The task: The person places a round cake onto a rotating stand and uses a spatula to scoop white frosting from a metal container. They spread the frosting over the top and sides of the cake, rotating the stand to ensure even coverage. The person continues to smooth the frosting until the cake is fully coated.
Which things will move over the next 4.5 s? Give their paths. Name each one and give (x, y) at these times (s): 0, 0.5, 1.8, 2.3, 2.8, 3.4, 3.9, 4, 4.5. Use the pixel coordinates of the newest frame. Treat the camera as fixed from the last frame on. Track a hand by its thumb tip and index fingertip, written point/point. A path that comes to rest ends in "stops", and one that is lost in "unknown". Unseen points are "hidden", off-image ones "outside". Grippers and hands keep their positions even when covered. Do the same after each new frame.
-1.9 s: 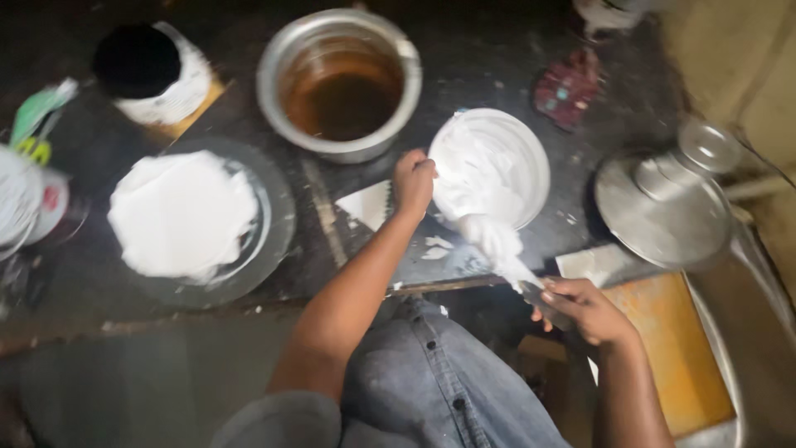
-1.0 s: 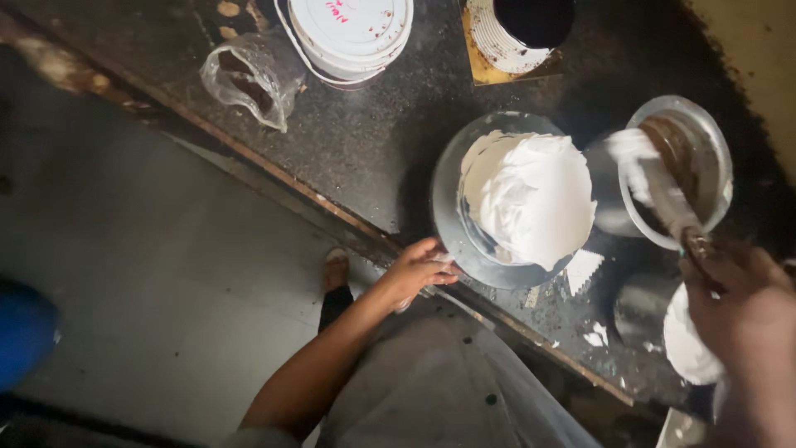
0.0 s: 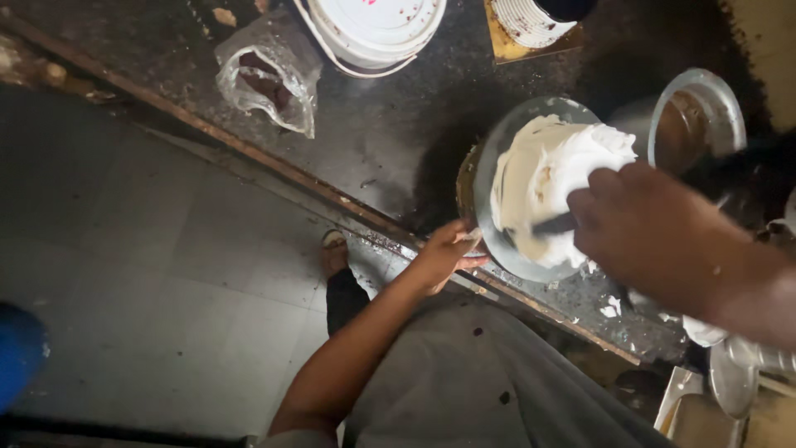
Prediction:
long frosting spatula with black handle: (585, 218) (580, 222) (582, 189) (584, 181) (580, 174) (603, 209) (597, 206) (591, 169) (591, 162)
round white-frosted cake: (560, 187) (557, 184) (547, 186) (546, 192) (533, 195) (544, 182) (541, 182) (529, 182) (523, 180)
round grey rotating cake stand: (547, 190) (541, 189) (530, 192) (533, 192) (525, 193) (529, 191) (528, 190) (522, 187) (518, 187)
left hand: (479, 238)/(486, 226) (477, 244)/(480, 219) (474, 251)/(475, 222) (478, 251)/(481, 225) (471, 255)/(473, 223) (466, 241)/(466, 211) (466, 240)/(468, 217) (469, 246)/(472, 225) (461, 243)/(464, 227)
right hand: (623, 244)/(625, 235) (615, 239)/(615, 227) (625, 246)/(614, 219) (623, 223)/(609, 201) (610, 222)/(605, 209) (602, 242)/(602, 235) (607, 237)/(593, 221) (606, 223)/(589, 206) (602, 213)/(577, 192)

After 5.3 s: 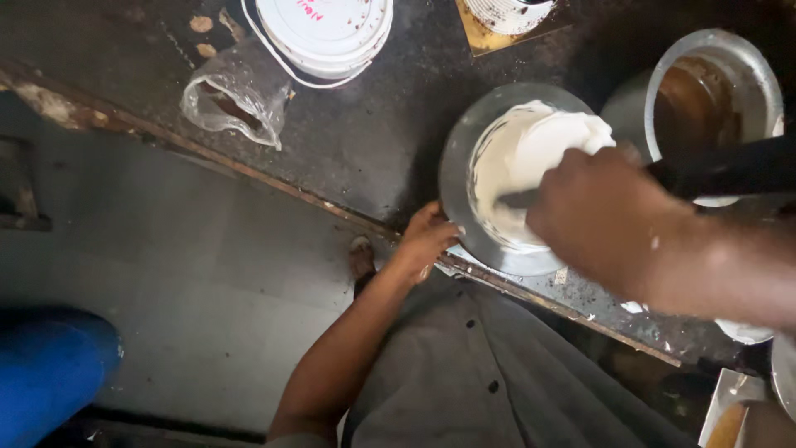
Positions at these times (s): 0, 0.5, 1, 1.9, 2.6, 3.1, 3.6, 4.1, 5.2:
long frosting spatula with black handle: (597, 185) (617, 189) (616, 186) (645, 188) (649, 193) (647, 202) outside outside (678, 284)
round white-frosted cake: (537, 172) (537, 174) (534, 172) (539, 172) (538, 176) (531, 174) (553, 218) (553, 218) (524, 187)
round grey rotating cake stand: (522, 180) (523, 176) (523, 174) (524, 184) (521, 186) (511, 181) (529, 218) (529, 218) (514, 195)
left hand: (462, 234)/(462, 212) (456, 227)/(458, 209) (457, 222)/(456, 203) (441, 188)/(453, 187) (438, 179)/(446, 159) (416, 153)/(434, 136) (450, 206)/(439, 202) (705, 321)/(661, 308) (432, 228)/(424, 210)
right hand: (586, 225)/(578, 213) (586, 234)/(569, 214) (573, 225)/(540, 207) (595, 251)/(584, 240) (606, 242)/(589, 234) (616, 258)/(608, 256) outside (768, 384)/(742, 365) (691, 317)/(701, 303)

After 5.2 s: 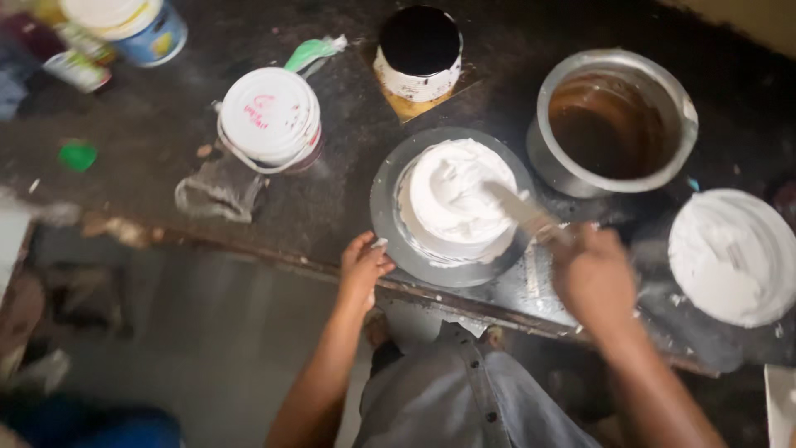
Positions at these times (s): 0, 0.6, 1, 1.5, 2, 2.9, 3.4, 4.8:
long frosting spatula with black handle: (547, 228) (575, 249) (579, 236) (540, 262) (573, 275) (553, 272) (552, 266) (549, 261)
left hand: (380, 245)/(377, 234) (380, 251)/(378, 241) (389, 248)/(385, 242) (388, 253)/(385, 251) (382, 249)/(384, 248) (385, 242)/(386, 244) (387, 263)/(394, 264) (402, 140)/(406, 146)
right hand: (567, 251)/(570, 237) (564, 259)/(565, 251) (555, 258)/(552, 245) (532, 272)/(531, 253) (548, 276)/(546, 263) (537, 273)/(538, 264) (543, 284)/(540, 263) (541, 273)/(542, 262)

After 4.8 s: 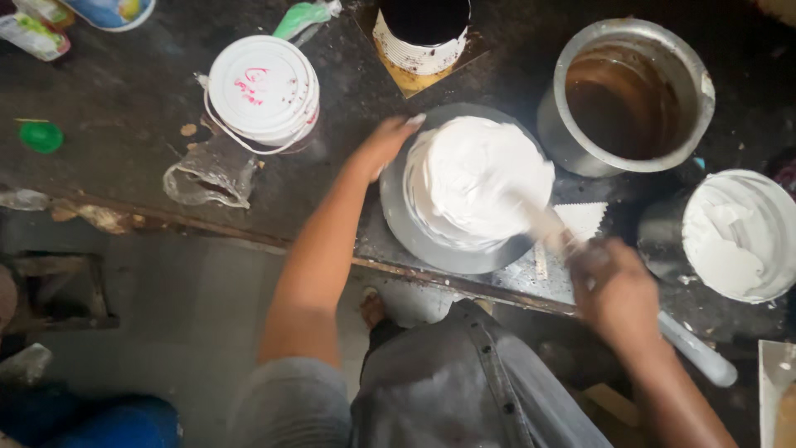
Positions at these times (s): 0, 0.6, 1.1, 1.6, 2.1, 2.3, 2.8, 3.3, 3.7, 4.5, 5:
long frosting spatula with black handle: (578, 255) (547, 247) (499, 218) (495, 160) (493, 156) (494, 151) (491, 158) (489, 154) (488, 150) (476, 154) (482, 142)
round white-frosted cake: (478, 180) (475, 168) (480, 169) (462, 165) (465, 166) (461, 167) (466, 170) (464, 166) (461, 168) (466, 174) (462, 177)
round grey rotating cake stand: (464, 190) (463, 184) (467, 183) (452, 177) (456, 172) (452, 172) (454, 174) (450, 172) (451, 173) (456, 176) (452, 180)
left hand: (416, 121)/(418, 126) (433, 260)/(441, 250) (499, 264)/(509, 259) (358, 231)/(415, 219) (354, 225)/(402, 200) (343, 225)/(390, 197) (343, 223)/(388, 194) (341, 213)/(389, 188) (354, 214)/(397, 194) (404, 223)/(407, 210) (370, 221)/(419, 224)
right hand: (569, 267)/(571, 255) (544, 267)/(542, 243) (532, 236)/(502, 221) (482, 225)/(482, 224) (483, 220)/(472, 221) (485, 218)/(481, 214) (485, 218)/(487, 218) (487, 211)/(486, 208) (483, 209)/(481, 202) (466, 209)/(466, 204) (522, 164)/(493, 147)

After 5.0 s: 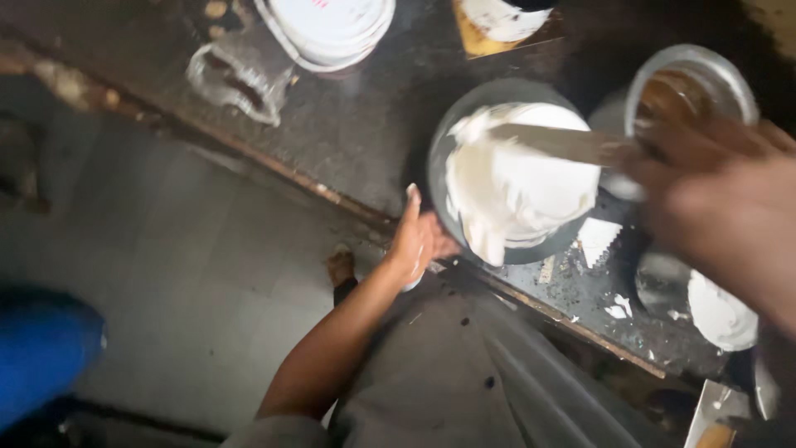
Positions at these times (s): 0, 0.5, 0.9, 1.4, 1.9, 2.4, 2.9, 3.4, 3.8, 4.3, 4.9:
long frosting spatula with black handle: (616, 149) (617, 242) (601, 278) (589, 323) (739, 391) (703, 421) (669, 339) (622, 298) (606, 280) (567, 274) (555, 273)
round white-frosted cake: (522, 172) (510, 175) (517, 169) (509, 179) (503, 174) (504, 180) (520, 160) (512, 178) (524, 178) (536, 178) (541, 175)
round grey rotating cake stand: (511, 172) (508, 180) (507, 179) (505, 184) (495, 179) (498, 186) (510, 170) (503, 185) (508, 186) (518, 185) (521, 181)
left hand: (412, 189)/(457, 206) (444, 123)/(439, 125) (433, 206)/(443, 208) (432, 229)/(437, 233) (433, 239)/(436, 238) (417, 170)/(418, 158) (428, 131)/(427, 129) (429, 220)/(439, 224) (430, 202)/(433, 202) (455, 232)/(457, 225) (467, 235)/(470, 229)
right hand: (655, 187)/(627, 158) (611, 255)/(629, 221) (595, 283)/(608, 250) (587, 331)/(596, 296) (712, 398)/(745, 381) (697, 421)/(687, 417) (655, 350)/(677, 323) (618, 288)/(642, 270) (597, 278)/(622, 255) (554, 271)/(572, 246) (542, 266)/(558, 242)

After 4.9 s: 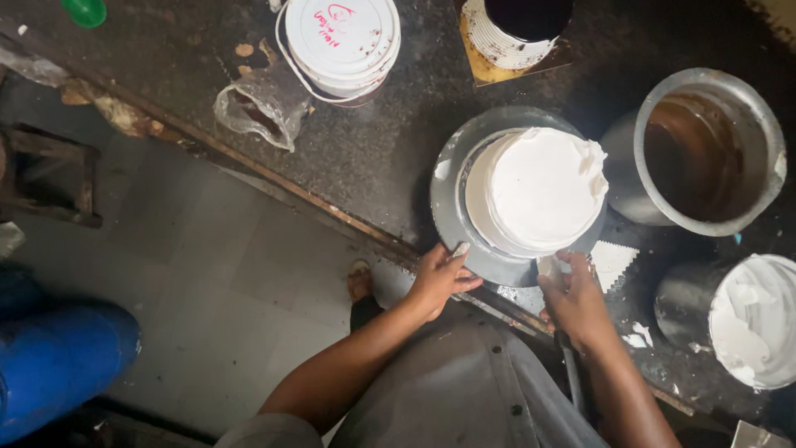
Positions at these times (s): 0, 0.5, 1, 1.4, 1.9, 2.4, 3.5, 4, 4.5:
long frosting spatula with black handle: (553, 286) (558, 282) (698, 352) (627, 245) (595, 186) (593, 171) (572, 230) outside outside
round white-frosted cake: (537, 190) (533, 190) (534, 194) (535, 194) (526, 183) (528, 181) (530, 185) (525, 199) (507, 193)
left hand: (466, 248)/(471, 244) (469, 251)/(472, 245) (451, 216)/(452, 209) (480, 278)/(490, 270) (402, 205)/(452, 205) (372, 192)/(425, 170) (433, 179)/(451, 173) (445, 171)/(448, 165) (453, 162)/(451, 159)
right hand: (540, 279)/(557, 256) (548, 284)/(563, 258) (692, 375)/(694, 354) (671, 280)/(627, 242) (556, 243)/(555, 246) (555, 227)/(555, 229) (591, 238)/(582, 239) (775, 384)/outside outside

